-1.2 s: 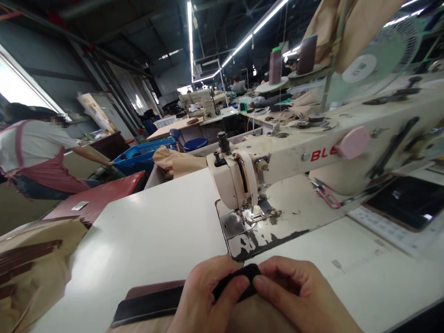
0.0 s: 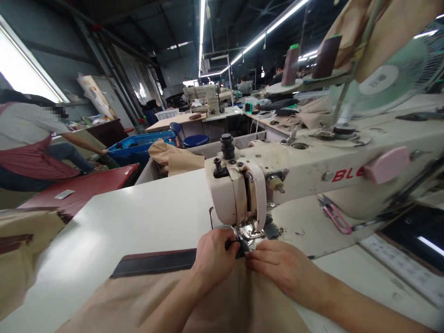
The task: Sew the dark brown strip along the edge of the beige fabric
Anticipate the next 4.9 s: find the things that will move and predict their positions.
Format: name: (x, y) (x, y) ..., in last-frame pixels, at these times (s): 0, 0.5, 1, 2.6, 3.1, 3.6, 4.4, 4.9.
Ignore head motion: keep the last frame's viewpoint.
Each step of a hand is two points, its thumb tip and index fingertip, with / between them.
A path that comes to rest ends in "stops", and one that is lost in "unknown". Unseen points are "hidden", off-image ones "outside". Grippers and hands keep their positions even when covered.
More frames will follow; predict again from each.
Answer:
beige fabric piece with dark brown strip: (180, 301) (178, 292) (179, 289) hidden (170, 314) (167, 276) (166, 248) (171, 327)
left hand: (234, 245)/(234, 251) (232, 236)/(235, 239) (231, 234)/(232, 235) unknown
right hand: (256, 268)/(245, 270) (252, 254)/(242, 258) (252, 252)/(244, 261) (299, 328)/(282, 317) outside unknown

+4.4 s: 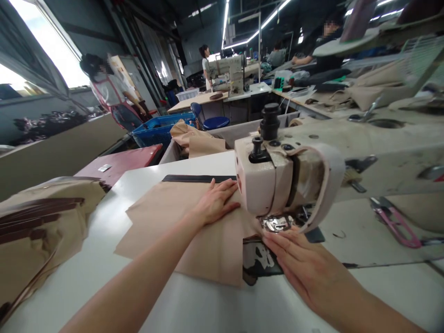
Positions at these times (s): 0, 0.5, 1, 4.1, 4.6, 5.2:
beige fabric piece with dark brown strip: (187, 227) (193, 301) (222, 295) (218, 301) (211, 263) (207, 217)
left hand: (239, 202)/(241, 191) (223, 251)/(214, 221) outside unknown
right hand: (283, 262)/(262, 242) outside/(270, 319) (293, 296)/(313, 319) outside outside (295, 275)/(267, 262)

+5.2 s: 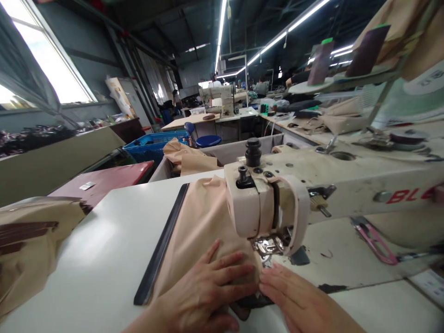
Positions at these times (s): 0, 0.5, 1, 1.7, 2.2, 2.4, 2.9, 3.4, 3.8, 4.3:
beige fabric piece with dark brown strip: (198, 240) (201, 232) (178, 320) (191, 303) (179, 301) (179, 299) (174, 303) (172, 325) (173, 324) (177, 310)
left hand: (242, 332)/(264, 289) (235, 264)/(246, 242) outside/(229, 311) (281, 303)/(282, 309) (249, 261)/(247, 269) (247, 255)/(246, 262) (240, 258)/(243, 250) outside/(271, 332) outside/(270, 326) outside/(268, 317)
right hand: (289, 304)/(260, 291) (285, 306)/(258, 278) unknown

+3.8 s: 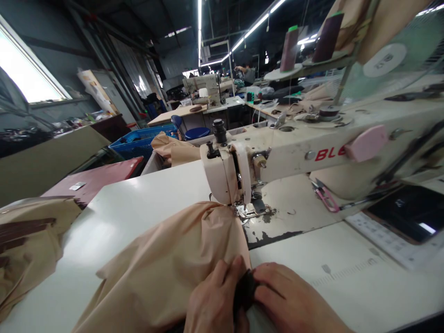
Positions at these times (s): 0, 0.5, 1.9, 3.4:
beige fabric piece with dark brown strip: (170, 268) (173, 261) (176, 212) (173, 213)
left hand: (240, 292)/(243, 261) (237, 280)/(244, 259) (235, 229)/(241, 228) (233, 218)/(238, 223)
right hand: (264, 295)/(252, 302) (262, 293)/(256, 303) (260, 234)/(241, 230) (260, 235)/(240, 222)

